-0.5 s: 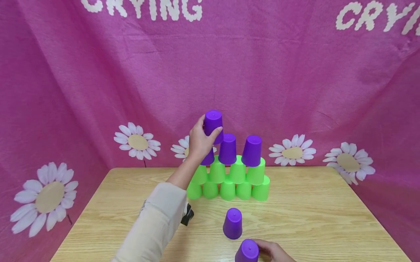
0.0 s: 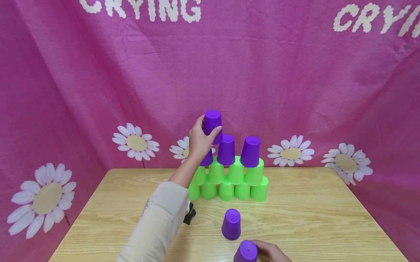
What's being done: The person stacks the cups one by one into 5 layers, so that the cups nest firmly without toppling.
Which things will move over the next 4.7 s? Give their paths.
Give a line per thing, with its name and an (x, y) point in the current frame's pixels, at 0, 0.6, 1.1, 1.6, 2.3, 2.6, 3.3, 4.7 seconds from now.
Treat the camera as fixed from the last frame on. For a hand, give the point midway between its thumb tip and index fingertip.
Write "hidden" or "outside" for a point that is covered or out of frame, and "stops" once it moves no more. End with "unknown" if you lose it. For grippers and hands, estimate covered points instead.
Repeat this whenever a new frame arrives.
purple plastic cup: (245, 253) (246, 253) (249, 250) (261, 229) (267, 206) (269, 196) (268, 171) (244, 127)
left hand: (215, 121) (217, 120) (215, 121) (214, 138) (216, 170) (218, 181) (230, 207) (235, 219)
right hand: (248, 248) (249, 248) (251, 244) (263, 223) (268, 203) (270, 193) (269, 169) (246, 126)

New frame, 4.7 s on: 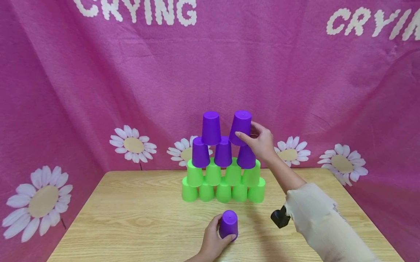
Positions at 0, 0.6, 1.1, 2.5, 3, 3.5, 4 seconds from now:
purple plastic cup: (228, 225) (219, 200) (206, 158) (224, 100) stops
left hand: (232, 220) (222, 196) (210, 156) (226, 101) stops

